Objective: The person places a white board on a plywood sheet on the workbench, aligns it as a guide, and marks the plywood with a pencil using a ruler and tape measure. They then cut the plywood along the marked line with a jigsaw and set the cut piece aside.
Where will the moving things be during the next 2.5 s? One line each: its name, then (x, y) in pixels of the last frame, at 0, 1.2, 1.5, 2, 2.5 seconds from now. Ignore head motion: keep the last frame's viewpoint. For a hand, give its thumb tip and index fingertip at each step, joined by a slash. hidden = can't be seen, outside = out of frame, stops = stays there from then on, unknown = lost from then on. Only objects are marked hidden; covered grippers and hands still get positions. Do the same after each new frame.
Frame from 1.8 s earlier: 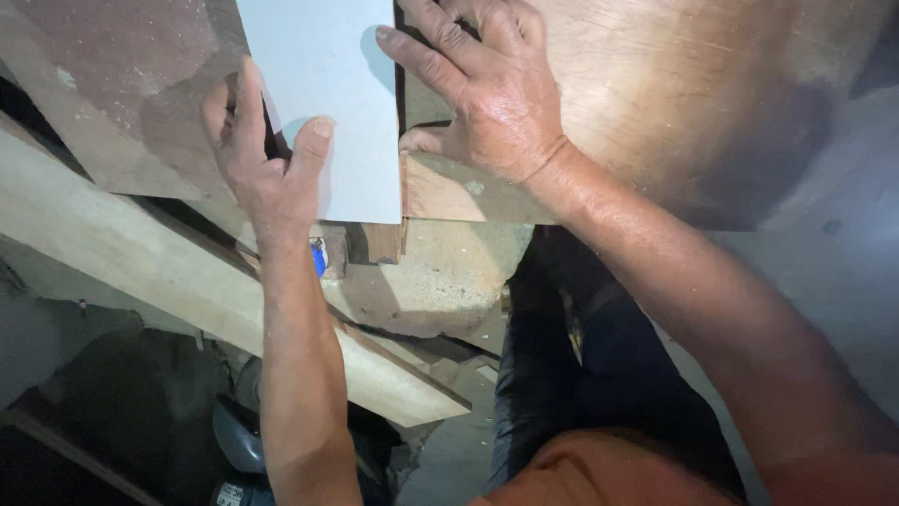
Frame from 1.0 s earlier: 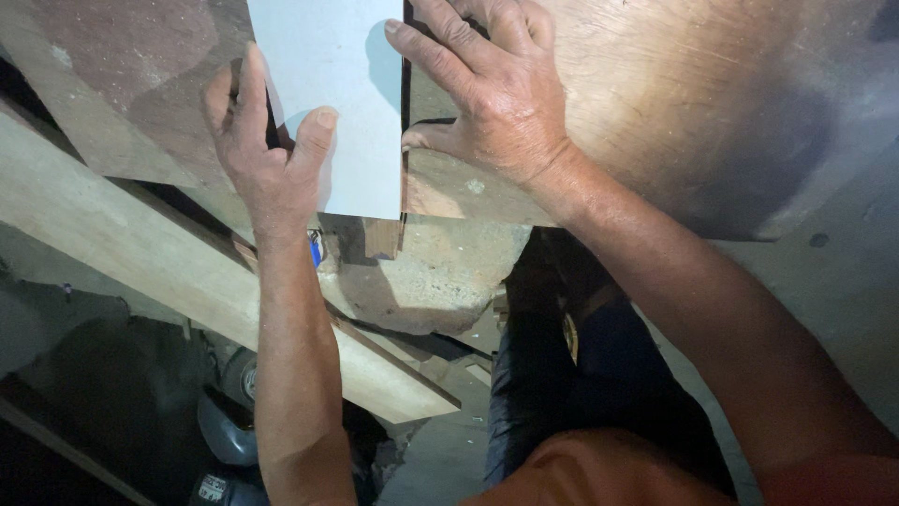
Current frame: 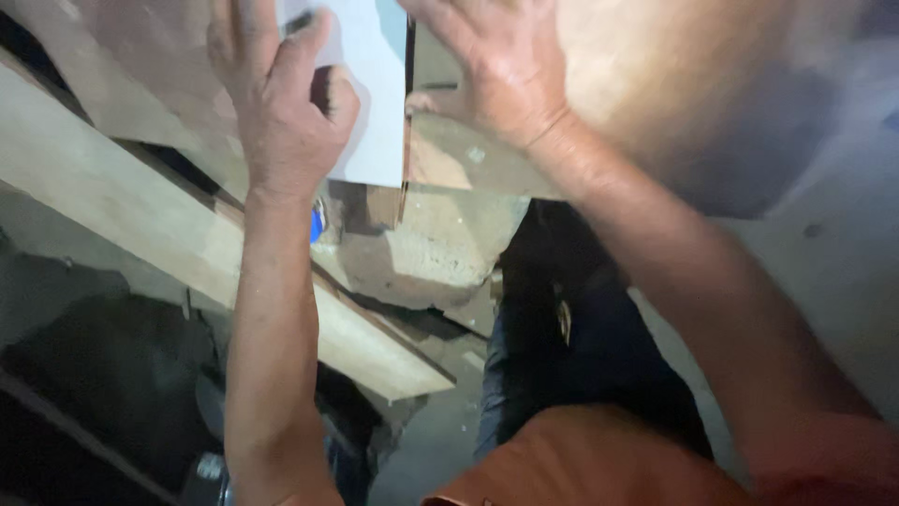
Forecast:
white rectangular board: (358, 63) outside stops
glossy brown rectangular plywood sheet: (646, 77) (646, 77) (646, 77) outside outside
left hand: (330, 64)/(315, 29) outside outside outside outside
right hand: (421, 114)/outside (436, 117)/(418, 11) (437, 99)/outside (753, 97)/(877, 49) (871, 115)/(836, 103)

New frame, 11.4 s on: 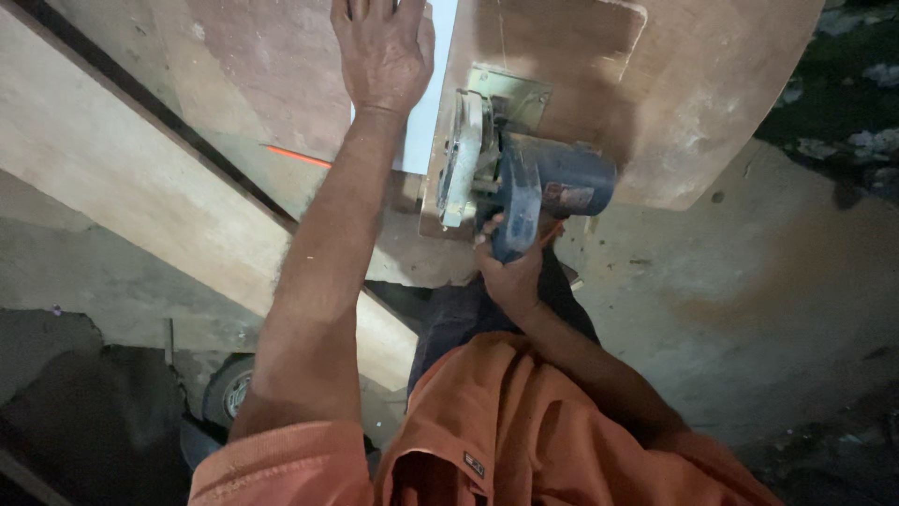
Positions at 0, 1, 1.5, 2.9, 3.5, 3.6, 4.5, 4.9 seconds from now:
blue power saw with wooden base: (523, 169) (554, 100) (583, 41) outside outside outside outside outside
right hand: (484, 244)/(498, 222) (508, 167)/(527, 142) (525, 116)/(547, 85) outside (827, 5)/outside outside outside outside

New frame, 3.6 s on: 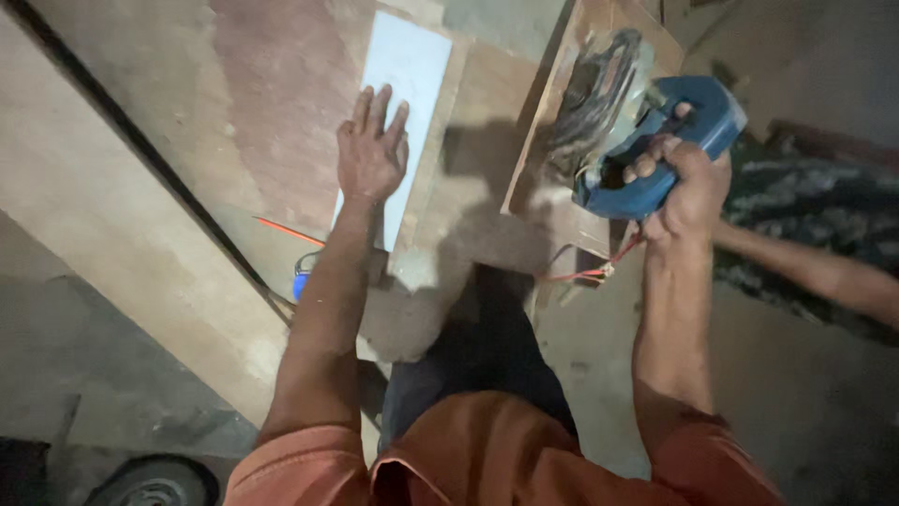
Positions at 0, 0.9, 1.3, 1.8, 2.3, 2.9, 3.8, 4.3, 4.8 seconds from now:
white rectangular board: (393, 119) (393, 119) (393, 119) (393, 119) (385, 116) (356, 163) (242, 367) stops
red-stained plywood piece: (309, 105) (309, 105) (309, 105) (309, 105) (309, 105) (309, 105) (340, 57) (341, 115) (276, 34)
blue power saw with wooden base: (639, 129) outside outside outside outside outside stops
left hand: (404, 138)/(406, 106) (388, 165)/(390, 131) (384, 160)/(389, 127) (386, 153)/(390, 121) (385, 140)/(387, 106) (394, 187)/(341, 141) (296, 270)/(327, 240) (374, 215)/(356, 192) (292, 127)/(269, 101)
right hand: (673, 141)/(682, 108) outside outside outside (622, 111)/(629, 103) (483, 235)/(479, 215) (372, 133)/(361, 129) (440, 175)/(428, 159) (560, 277)/(568, 244)

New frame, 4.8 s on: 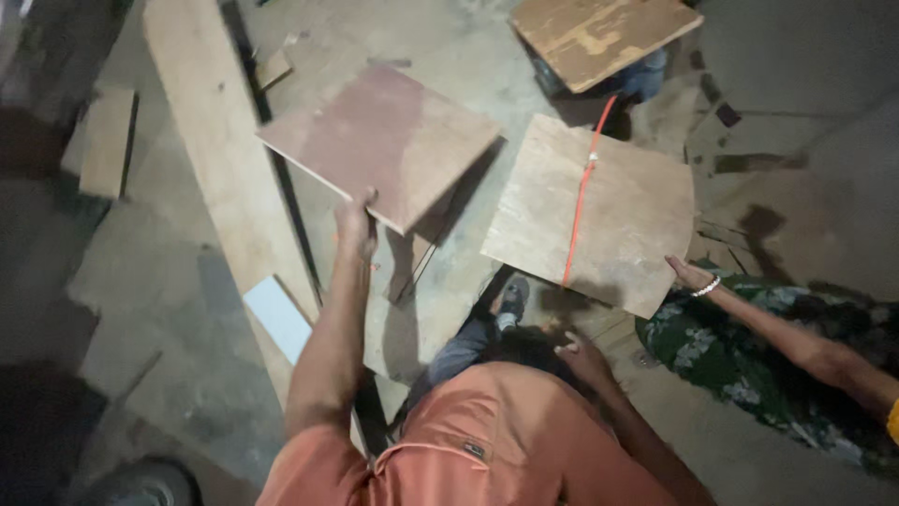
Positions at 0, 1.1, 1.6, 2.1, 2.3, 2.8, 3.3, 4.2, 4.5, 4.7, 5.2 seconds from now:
red-stained plywood piece: (382, 141) (396, 83) stops
plywood piece with curved edge: (593, 211) (529, 194) (479, 201) (447, 215) stops
blue tape measure: (349, 295) (349, 295) (349, 295) (349, 295) (349, 295) (364, 295) (386, 296) (537, 398) (543, 408) (545, 405) (567, 376)
left hand: (375, 185)/(368, 172) (436, 211)/(432, 229) (381, 239)/(386, 247) (358, 244)/(352, 242) (356, 232)/(350, 227) (380, 304)/(366, 282) (403, 300)/(394, 292) (379, 266)/(370, 265) (379, 262)/(360, 256) (384, 262)/(363, 250) (382, 259)/(376, 258)
right hand: (547, 342)/(562, 322) (608, 296)/(619, 290) (580, 289)/(584, 276) (557, 301)/(571, 285) (534, 305)/(547, 282) (517, 322)/(523, 307) (492, 335)/(496, 306) (511, 402)/(519, 381) (520, 415)/(528, 395) (526, 415)/(534, 393) (555, 387)/(565, 368)

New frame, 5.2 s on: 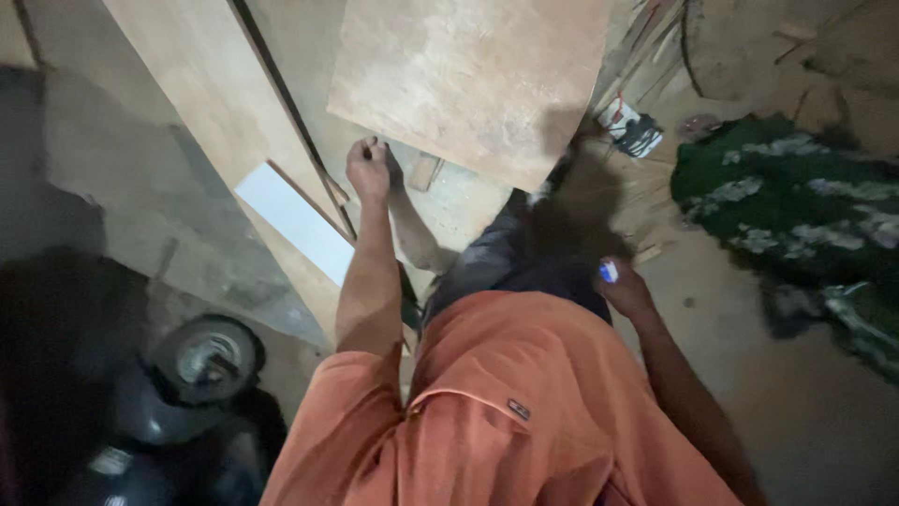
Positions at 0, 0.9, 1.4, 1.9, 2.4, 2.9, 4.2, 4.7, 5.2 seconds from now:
plywood piece with curved edge: (471, 67) (461, 63) (457, 15) (452, 32) (455, 58) stops
blue tape measure: (608, 270) (574, 193) (594, 181) (544, 173) (593, 195) (641, 216) (458, 167) (454, 180) (446, 188)
orange pencil: hidden hidden (339, 127) (322, 131) (520, 10) (519, 22) (435, 122) (409, 133) (410, 147)
left hand: (378, 132)/(371, 130) (344, 83)/(359, 92) (369, 98)/(370, 97) (355, 144)/(350, 138) (477, 39)/(466, 35) (458, 35)/(442, 32) (465, 175)/(468, 161) (440, 174)/(444, 156) (430, 190)/(430, 169)
right hand: (591, 278)/(604, 255) (592, 165)/(563, 151) (608, 150)/(589, 136) (534, 167)/(527, 148) (564, 191)/(559, 168) (629, 195)/(624, 179) (459, 184)/(478, 156) (447, 199)/(467, 167) (441, 209)/(461, 189)

